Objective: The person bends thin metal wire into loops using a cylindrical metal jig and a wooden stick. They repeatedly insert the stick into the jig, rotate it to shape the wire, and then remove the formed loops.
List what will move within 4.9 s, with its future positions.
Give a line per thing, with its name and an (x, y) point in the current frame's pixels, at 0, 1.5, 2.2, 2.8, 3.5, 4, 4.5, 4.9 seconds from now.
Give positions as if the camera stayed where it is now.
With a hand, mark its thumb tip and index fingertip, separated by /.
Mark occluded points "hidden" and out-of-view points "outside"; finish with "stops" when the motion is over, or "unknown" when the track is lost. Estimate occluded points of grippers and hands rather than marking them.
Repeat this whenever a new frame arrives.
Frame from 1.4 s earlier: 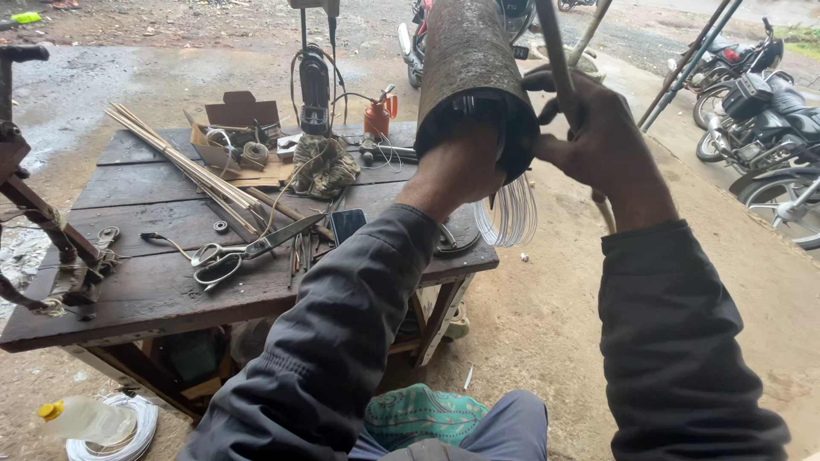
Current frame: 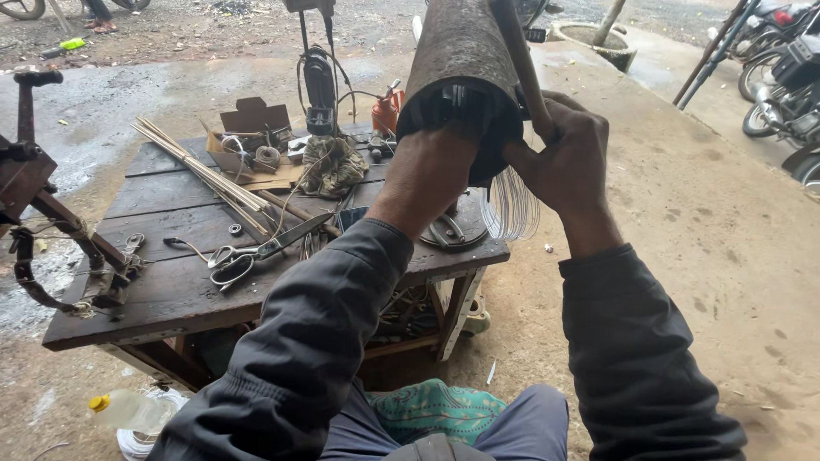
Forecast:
rusty metal cylinder on swivel stand: (460, 70) (447, 64) (473, 57) (470, 56) (483, 59) (466, 64) stops
bamboo stick: (533, 96) (642, 201) (652, 205) (593, 185) (529, 215) (461, 229) (610, 309) (658, 299)
left hand: (462, 151)/(466, 154) (415, 121)/(372, 61) (491, 136)/(460, 75) (550, 146)/(545, 81) (460, 245)/(447, 207) (402, 203)/(387, 167) (465, 186)/(467, 113) (455, 190)/(449, 142)
right hand: (509, 138)/(515, 96) (584, 186)/(580, 183) (581, 204)/(575, 192) (561, 169)/(570, 149) (496, 202)/(523, 168) (424, 237)/(416, 227) (743, 374)/(720, 386) (796, 424)/(779, 434)

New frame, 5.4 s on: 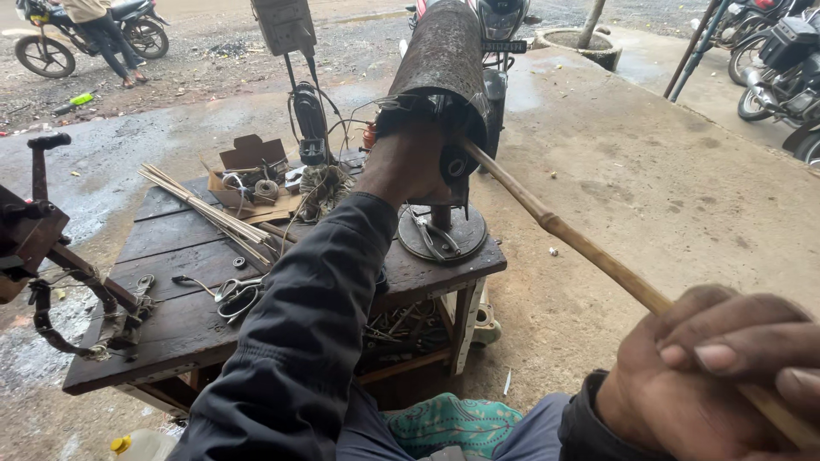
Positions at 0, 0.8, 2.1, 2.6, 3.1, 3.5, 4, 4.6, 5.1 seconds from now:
bamboo stick: (615, 271) (534, 136) (539, 171) (529, 199) (554, 206) (500, 190) (544, 176) (528, 146) (521, 138)
left hand: (445, 191)/(436, 151) (494, 242)/(480, 198) (394, 210)/(383, 194) (413, 147)/(398, 138) (413, 103)/(412, 96) (427, 111)/(409, 75) (429, 152)/(408, 95) (432, 158)/(405, 95) (430, 160)/(404, 97)
right hand: (787, 457)/(772, 361) (672, 153)/(610, 130) (487, 142)/(513, 163) (696, 272)/(668, 214) (711, 355)/(660, 272) (569, 219)/(523, 189) (511, 129)/(487, 131) (474, 89)/(463, 86) (477, 72)/(460, 65)

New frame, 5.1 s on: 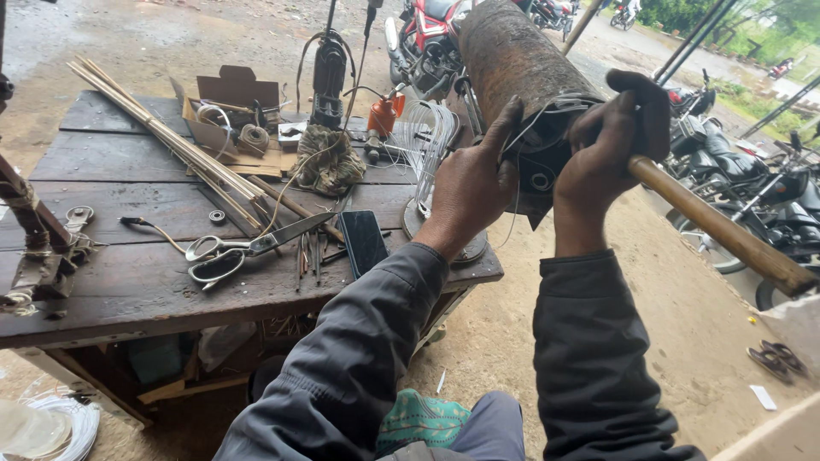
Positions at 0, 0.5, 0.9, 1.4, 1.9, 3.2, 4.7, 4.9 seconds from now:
rusty metal cylinder on swivel stand: (528, 87) (528, 87) (528, 87) (528, 87) (528, 87) (528, 87) (528, 87) (535, 102)
bamboo stick: (653, 177) (722, 232) outside (745, 292) (704, 345) (509, 289) (487, 288) (487, 288)
metal pliers: (466, 238) (466, 238) (466, 238) (466, 238) (466, 238) (466, 238) (489, 290) (572, 288)
left hand: (507, 165)/(512, 94) (501, 159)/(502, 90) (499, 160)/(503, 94) (498, 161)/(499, 101) (404, 222)/(408, 210) (322, 281)/(311, 276) (516, 144)/(508, 104) (520, 130)/(516, 90)
right hand: (634, 100)/(609, 86) (672, 130)/(639, 120) (708, 221)/(676, 203) outside (816, 432)/(785, 444) (448, 283)/(449, 273) (468, 301)/(467, 296) (531, 319)/(528, 295)

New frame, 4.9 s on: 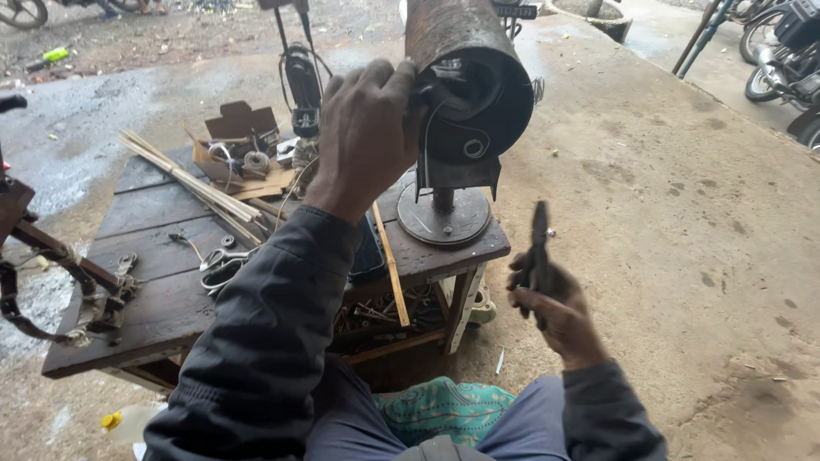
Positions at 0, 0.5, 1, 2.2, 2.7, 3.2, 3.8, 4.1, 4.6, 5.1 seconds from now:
rusty metal cylinder on swivel stand: (464, 61) (485, 62) (463, 54) (463, 44) stops
metal pliers: (539, 256) (569, 120) hidden hidden hidden hidden hidden hidden (595, 141) (590, 371)
translucent white plastic liner: hidden hidden hidden hidden hidden hidden hidden hidden (523, 106) (477, 323)
left hand: (427, 102)/(410, 61) (479, 122)/(464, 63) (479, 151)/(489, 122) (474, 143)/(476, 137) (461, 127)/(462, 102) (495, 81)/(515, 34) (499, 87)/(519, 38) (494, 87)/(523, 40) (496, 89)/(516, 39) (460, 99)/(458, 76)
right hand: (519, 294)/(517, 268) (555, 156)/(566, 137) (536, 139)/(563, 122) (519, 125)/(540, 97) (520, 128)/(539, 100) (519, 106)/(531, 79) (534, 108)/(541, 89) (552, 128)/(570, 115) (585, 168)/(621, 149) (610, 399)/(616, 387)

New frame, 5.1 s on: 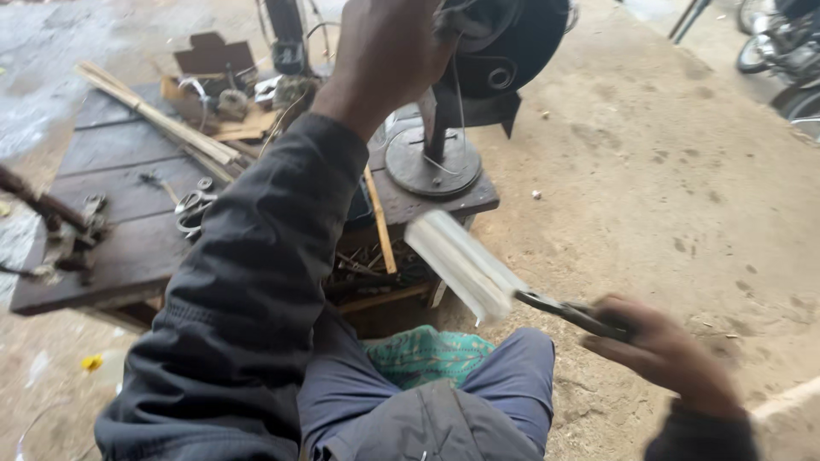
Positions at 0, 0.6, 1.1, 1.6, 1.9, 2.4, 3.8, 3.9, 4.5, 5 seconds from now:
metal pliers: (570, 312) (435, 209) (549, 203) (540, 60) (519, 68) hidden hidden hidden hidden (587, 315)
translucent white plastic liner: (464, 265) (391, 158) (383, 163) stops
left hand: (458, 22)/outside (456, 25)/outside (444, 49)/outside (468, 91)/(502, 44) (471, 82)/(480, 61) (484, 88)/(498, 60) (424, 81)/(427, 16) (436, 52)/outside outside (431, 17)/outside
right hand: (585, 341)/(592, 331) (436, 220)/(439, 232) (541, 246)/(528, 232) (545, 116)/(555, 89) (516, 93)/(537, 74) (512, 54)/(526, 62) (504, 64)/(488, 46) (484, 59)/(483, 52) (483, 73)/(518, 73) (595, 355)/(611, 344)

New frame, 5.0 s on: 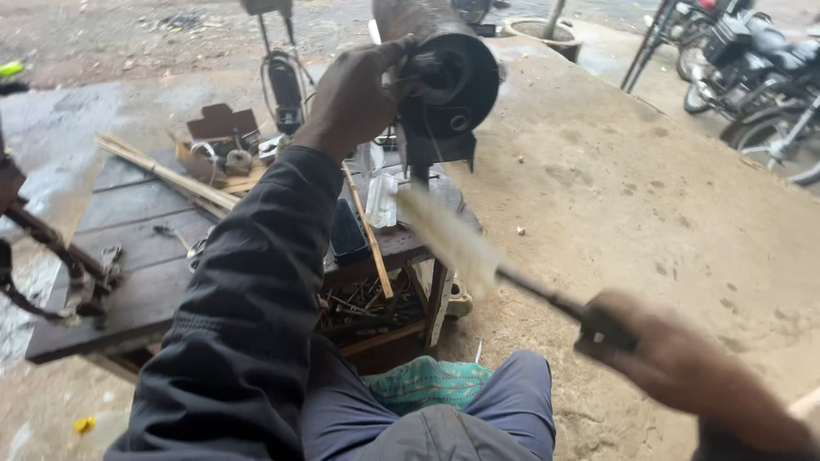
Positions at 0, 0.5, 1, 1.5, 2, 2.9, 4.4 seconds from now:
metal pliers: (564, 307) (458, 251) (431, 238) (407, 246) (408, 221) stops
stained translucent plastic liner: (448, 241) (404, 210) (403, 199) (379, 202) (382, 198) hidden (364, 183)
left hand: (410, 79)/(408, 35) (351, 235)/(344, 222) (390, 299)/(387, 290) (364, 306)/(361, 295) (395, 275)/(393, 262) (429, 117)/(439, 93) (439, 267)/(441, 255)
right hand: (576, 344)/(590, 335) (457, 268)/(469, 273) (425, 263)/(441, 250) (405, 281)/(415, 249) (406, 236)/(422, 221) (452, 100)/(449, 100) (439, 113)/(445, 81)

